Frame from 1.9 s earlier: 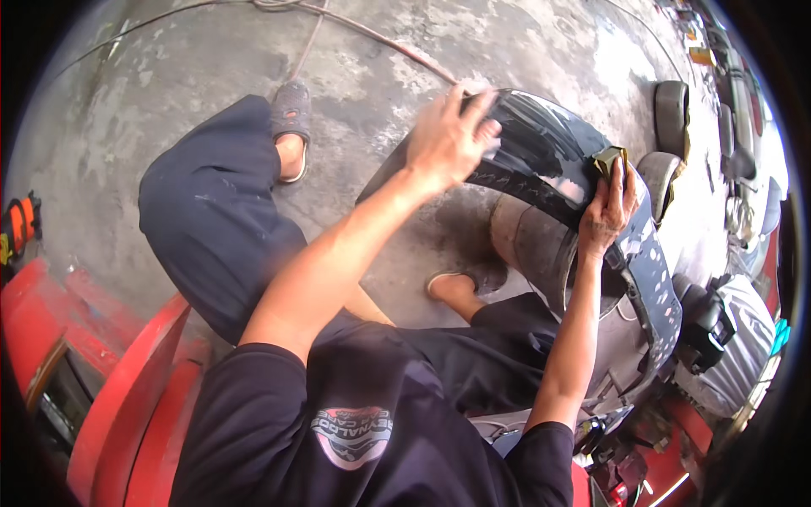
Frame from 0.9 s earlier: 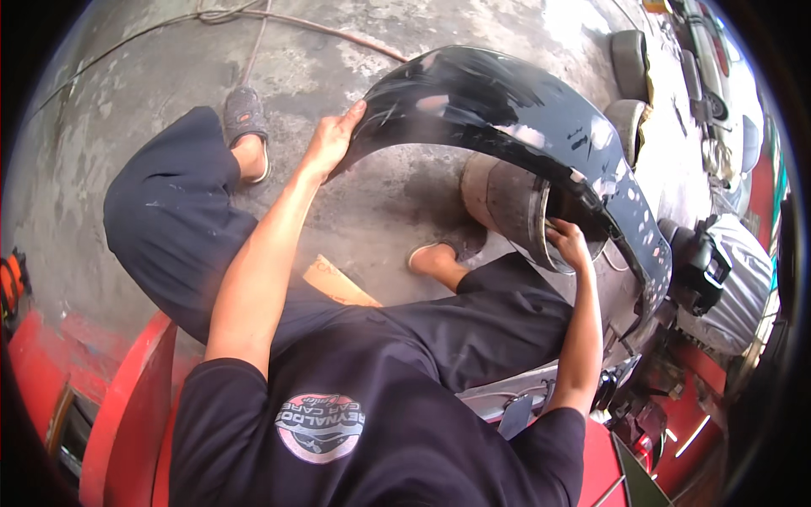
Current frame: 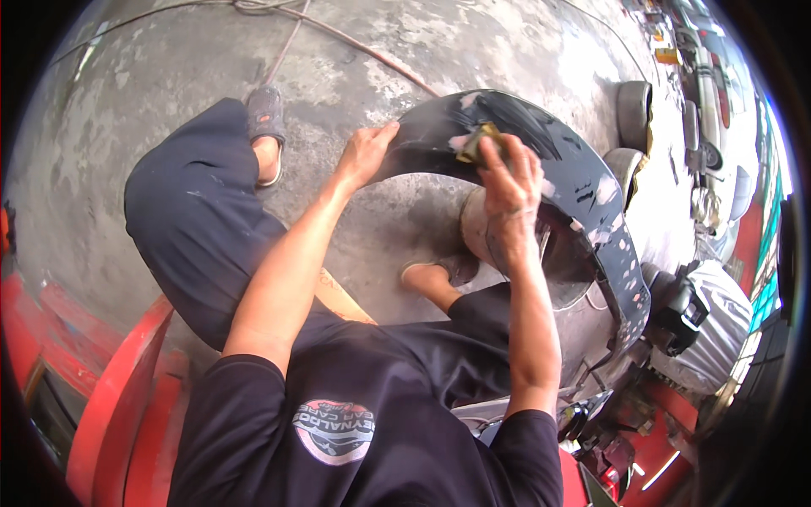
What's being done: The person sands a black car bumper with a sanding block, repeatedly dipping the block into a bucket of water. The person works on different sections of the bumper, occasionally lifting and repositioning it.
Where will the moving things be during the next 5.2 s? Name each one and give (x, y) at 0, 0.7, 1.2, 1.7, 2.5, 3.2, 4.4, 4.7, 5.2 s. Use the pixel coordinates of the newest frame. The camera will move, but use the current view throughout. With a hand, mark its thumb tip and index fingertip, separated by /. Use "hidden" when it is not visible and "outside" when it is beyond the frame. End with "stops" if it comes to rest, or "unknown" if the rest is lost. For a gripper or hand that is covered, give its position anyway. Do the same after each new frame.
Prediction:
black car bumper: (570, 171) (549, 153) (561, 169) stops
yellow sanding block: (480, 143) (491, 99) (423, 137) (469, 103) (472, 93) (451, 118) (480, 90) (483, 89) (459, 120)
right hand: (488, 174)/(483, 141) (506, 122)/(481, 92) (445, 154)/(418, 125) (460, 123)/(458, 95) (467, 112)/(472, 86) (448, 141)/(449, 111) (475, 111)/(479, 83) (475, 108)/(482, 80) (454, 143)/(457, 115)

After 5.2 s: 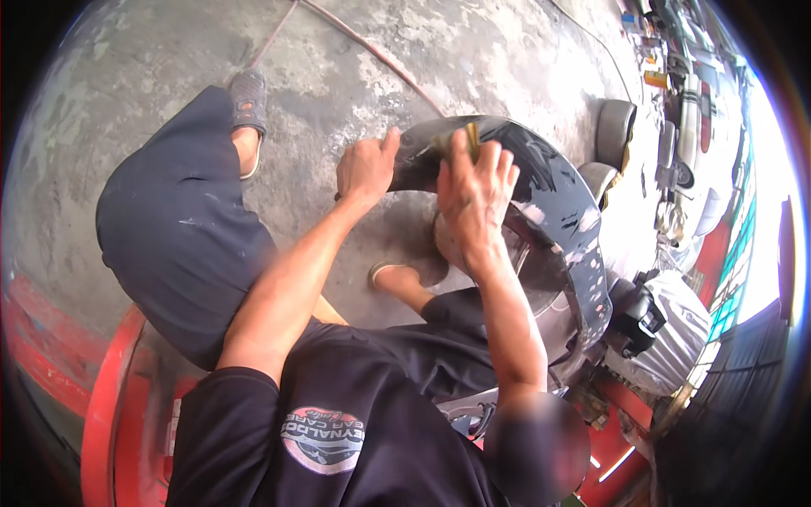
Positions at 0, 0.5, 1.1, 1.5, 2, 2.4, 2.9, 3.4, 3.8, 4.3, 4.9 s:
black car bumper: (555, 196) (562, 199) (563, 197) (565, 200) (559, 193) (556, 200) (542, 176) (548, 180) (539, 182) stops
yellow sanding block: (461, 139) (501, 108) (520, 129) (539, 128) (566, 203) (485, 170) (525, 178) (489, 165) (440, 154) (378, 179) (382, 167)
left hand: (398, 129)/(380, 161) (397, 133)/(383, 161) (398, 131)/(381, 160) (399, 132)/(386, 161) (402, 124)/(378, 155) (396, 127)/(373, 149) (395, 126)/(379, 142) (404, 129)/(403, 157) (407, 128)/(408, 151) (430, 137)/(424, 158) (442, 130)/(417, 146)
right hand: (452, 161)/(461, 135) (487, 126)/(496, 99) (519, 150)/(522, 122) (539, 150)/(537, 120) (562, 217)/(572, 196) (497, 198)/(496, 170) (522, 203)/(528, 176) (494, 191)/(493, 163) (461, 176)/(436, 147) (400, 189)/(373, 175) (401, 184)/(375, 171)

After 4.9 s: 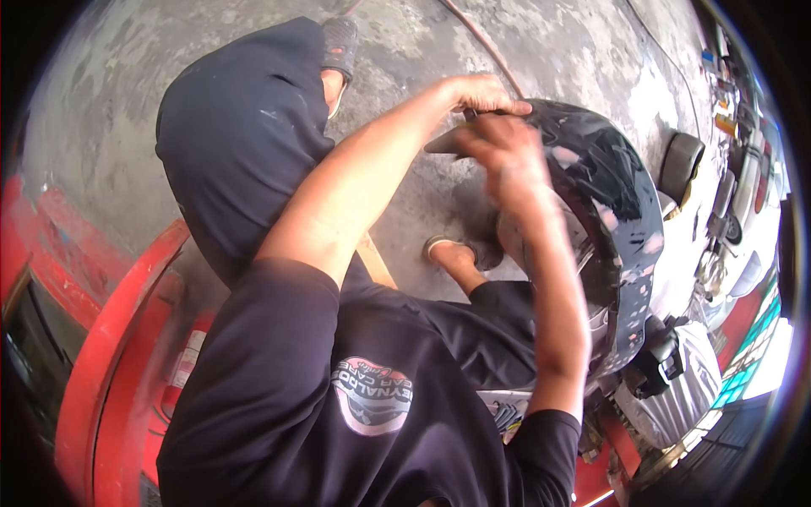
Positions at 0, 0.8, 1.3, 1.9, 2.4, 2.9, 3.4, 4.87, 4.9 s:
yellow sanding block: (471, 136) (494, 125) (449, 135) (470, 135) (494, 146) (527, 151) (484, 150) (536, 135) (552, 143)
left hand: (532, 115)/(502, 126) (522, 111)/(500, 118) (528, 122)/(505, 123) (525, 119)/(502, 125) (520, 101)/(506, 108) (519, 99)/(512, 103) (519, 98)/(514, 102) (515, 90)/(500, 102) (513, 88)/(496, 98)
right hand: (486, 156)/(463, 137) (512, 147)/(489, 125) (470, 153)/(452, 145) (489, 158)/(461, 135) (506, 184)/(494, 152) (532, 184)/(530, 153) (490, 184)/(479, 151) (551, 176)/(549, 146) (554, 173)/(552, 143)

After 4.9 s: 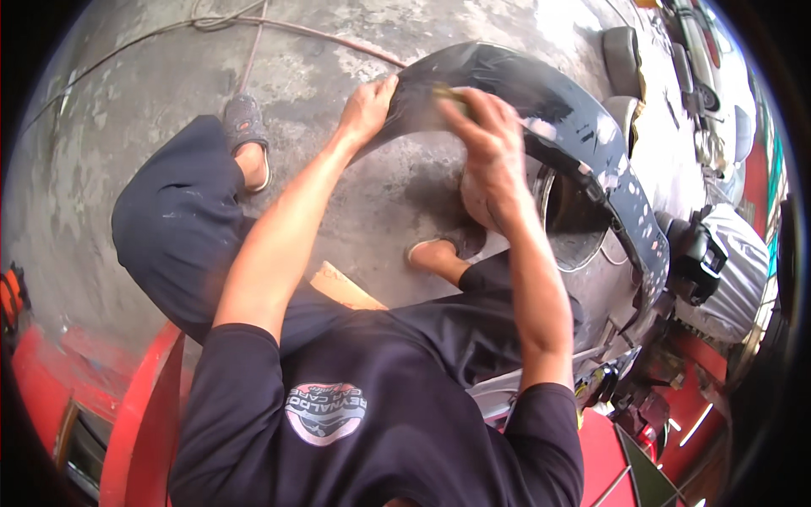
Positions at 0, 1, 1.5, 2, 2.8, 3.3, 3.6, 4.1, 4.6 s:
black car bumper: (564, 120) (570, 126) (563, 121) (569, 124) (564, 126) (562, 140) (560, 138) (562, 134) (560, 122)
yellow sanding block: (447, 104) (505, 106) (426, 101) (546, 113) (562, 208) (567, 214) (570, 217) (501, 120) (473, 106)
left hand: (395, 76)/(393, 93) (397, 79)/(392, 101) (389, 82)/(385, 105) (371, 105)/(379, 127) (355, 138)/(361, 81) (354, 160)/(354, 110) (356, 157)/(349, 107) (363, 155)/(353, 109) (368, 150)/(361, 107)
right hand: (468, 131)/(445, 104) (509, 132)/(502, 101) (445, 128)/(421, 100) (545, 138)/(550, 111) (564, 228)/(565, 203) (512, 206)/(515, 208) (574, 230)/(574, 208) (512, 148)/(508, 118) (488, 129)/(474, 100)

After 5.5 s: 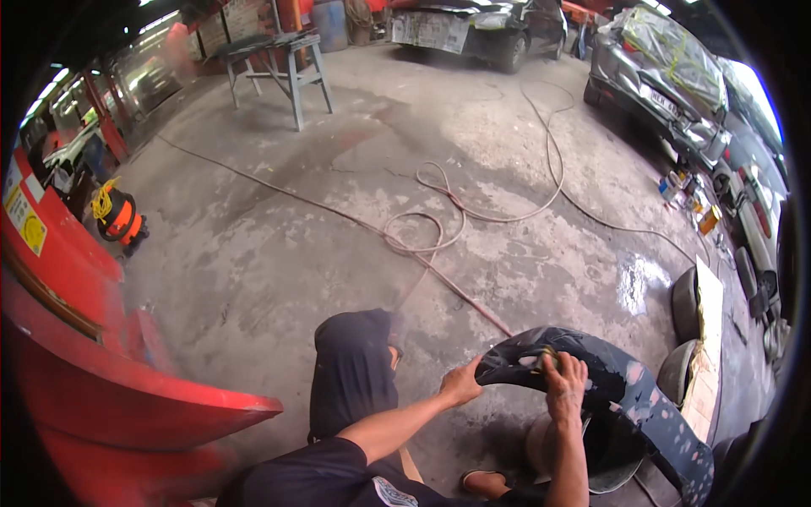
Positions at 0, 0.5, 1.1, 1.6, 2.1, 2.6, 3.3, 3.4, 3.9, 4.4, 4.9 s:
black car bumper: (606, 375) (612, 382) (616, 381) (629, 377) (629, 382) (633, 375) (626, 387) (625, 386) (622, 384) stops
yellow sanding block: (546, 360) (585, 363) (580, 356) (577, 358) (575, 347) (576, 333) (579, 355) stops
left hand: (478, 384)/(480, 352) (478, 384)/(480, 351) (520, 391)/(533, 362) outside/(674, 504) (494, 379)/(501, 324) unknown
right hand: (553, 376)/(549, 357) (582, 382)/(586, 360) (575, 379)/(580, 353) (578, 373)/(580, 356) (570, 360)/(574, 343) (562, 348)/(568, 330) (574, 368)/(576, 350) stops

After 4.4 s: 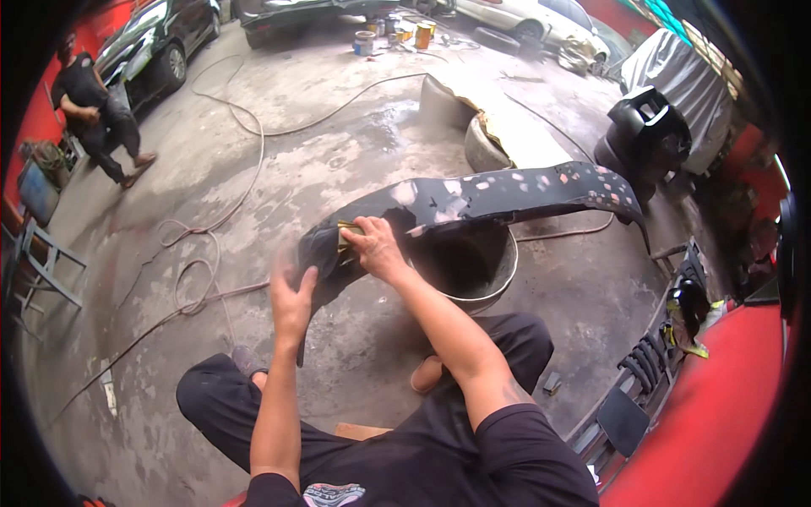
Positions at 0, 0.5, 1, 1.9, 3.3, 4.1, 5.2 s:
yellow sanding block: (347, 237) (349, 236) (426, 225) (745, 214) hidden (469, 279) (392, 203)
left hand: (315, 271)/(278, 251) (316, 328)/(283, 301) (310, 333)/(282, 303) (303, 337)/(279, 303) (308, 343)/(280, 311) (313, 343)/(283, 313) (277, 326)/(262, 292)
right hand: (356, 247)/(342, 233) (358, 250)/(343, 235) (438, 242)/(427, 220) (751, 219)/(759, 207) (453, 298)/(454, 293) (475, 294)/(465, 279) (400, 222)/(388, 201)

